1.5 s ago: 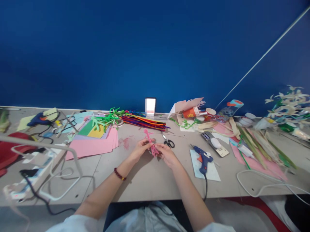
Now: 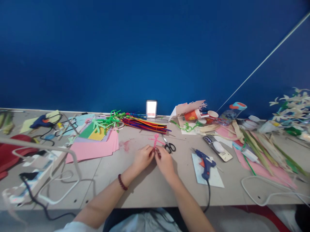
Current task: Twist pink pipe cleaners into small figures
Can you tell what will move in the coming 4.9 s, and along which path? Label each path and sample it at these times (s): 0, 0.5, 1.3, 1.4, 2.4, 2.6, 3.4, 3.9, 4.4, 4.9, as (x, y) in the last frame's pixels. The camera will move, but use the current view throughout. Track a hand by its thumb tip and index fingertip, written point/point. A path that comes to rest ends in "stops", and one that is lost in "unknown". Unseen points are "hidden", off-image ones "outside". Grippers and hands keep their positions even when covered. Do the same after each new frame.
pink pipe cleaner figure: (156, 143) (154, 144) (153, 145) (153, 144) (154, 142) (153, 142) (151, 148) (153, 153) stops
left hand: (153, 151)/(154, 152) (154, 152)/(155, 154) (154, 154)/(156, 156) (153, 154)/(156, 156) (151, 150)/(153, 150) (152, 150)/(154, 149) (150, 142)/(149, 137) (150, 145)/(151, 143) (152, 140)/(155, 135) (155, 133)/(158, 122)
right hand: (157, 152)/(153, 147) (158, 153)/(153, 148) (158, 152)/(153, 151) (158, 153)/(153, 152) (157, 149)/(152, 149) (158, 147)/(154, 148) (156, 149)/(151, 150) (171, 138)/(166, 129) (166, 118)/(162, 115) (163, 130)/(160, 126)

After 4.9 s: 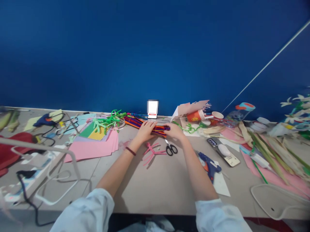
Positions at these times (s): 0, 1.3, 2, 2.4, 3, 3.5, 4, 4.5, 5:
pink pipe cleaner figure: (153, 153) (153, 153) (153, 153) (153, 153) (153, 153) (153, 155) (150, 145) stops
long pink pipe cleaner: hidden hidden hidden (164, 119) (209, 119) (203, 139) (192, 145) (200, 116) (157, 109)
left hand: (156, 134)/(159, 123) (152, 124)/(152, 121) (153, 126)/(154, 122) (151, 126)/(153, 122) (149, 127)/(151, 120) (152, 147)/(158, 149) (151, 146)/(154, 146) (150, 142)/(153, 145) (151, 142)/(151, 148)
right hand: (164, 131)/(161, 127) (162, 121)/(159, 121) (165, 123)/(162, 124) (174, 117)/(170, 117) (256, 116)/(252, 118) (213, 107)/(209, 106) (194, 110)/(194, 104) (166, 116)/(162, 117) (150, 137)/(150, 137)

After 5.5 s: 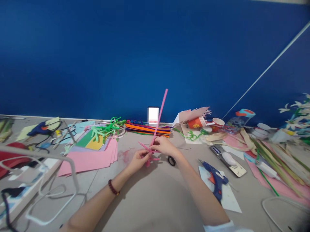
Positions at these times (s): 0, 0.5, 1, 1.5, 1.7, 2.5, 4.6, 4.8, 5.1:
pink pipe cleaner figure: (150, 153) (150, 154) (151, 152) (147, 153) (145, 153) (140, 144) (139, 146) (140, 150) (143, 152)
long pink pipe cleaner: (160, 116) (159, 121) (157, 125) (160, 128) (162, 136) (169, 177) hidden (177, 175) (186, 151)
left hand: (153, 153)/(153, 157) (152, 154)/(152, 160) (150, 154)/(152, 159) (148, 151)/(150, 156) (144, 147)/(146, 150) (141, 146)/(143, 148) (140, 146)/(141, 147) (142, 149)/(144, 150) (145, 152)/(148, 153)
right hand: (150, 148)/(150, 149) (150, 148)/(151, 149) (149, 148)/(151, 148) (147, 146)/(149, 146) (145, 146)/(147, 146) (144, 149)/(139, 148) unknown

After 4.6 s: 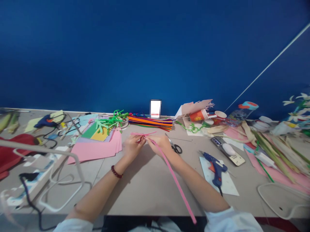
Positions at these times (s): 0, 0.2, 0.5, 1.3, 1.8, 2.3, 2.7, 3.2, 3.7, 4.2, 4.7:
pink pipe cleaner figure: (143, 137) (144, 140) (147, 142) (148, 139) (149, 141) (143, 136) (148, 140) (149, 141) (150, 142) (148, 140) (143, 137)
long pink pipe cleaner: hidden (179, 163) (188, 142) (188, 139) (179, 131) (169, 167) (178, 129) (170, 123) (170, 122) (170, 125) (164, 169)
left hand: (143, 138)/(144, 138) (145, 140)/(147, 141) (148, 143)/(151, 144) (153, 139)/(153, 141) (149, 136)/(148, 137) (146, 135)/(145, 136) (150, 140)/(152, 141) (152, 140)/(151, 139) (153, 141)/(152, 140) (146, 135)/(146, 136) (146, 135)/(146, 137)

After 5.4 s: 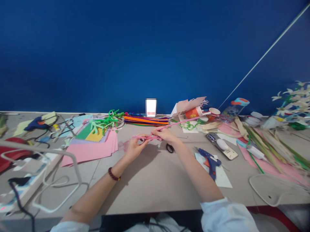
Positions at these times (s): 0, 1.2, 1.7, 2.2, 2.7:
long pink pipe cleaner: (180, 122) (174, 141) (165, 123) (165, 135) (175, 135)
left hand: (149, 140)/(150, 139) (146, 137)/(146, 138) (148, 139)/(148, 140) (141, 133)/(140, 135) (147, 139)/(148, 140)
right hand: (150, 132)/(152, 135) (146, 135)/(146, 140) (150, 135)/(151, 139) (146, 139)/(145, 144) (152, 130)/(151, 135)

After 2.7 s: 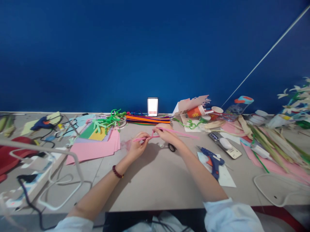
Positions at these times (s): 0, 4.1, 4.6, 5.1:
long pink pipe cleaner: (177, 133) (165, 121) (155, 113) (166, 124)

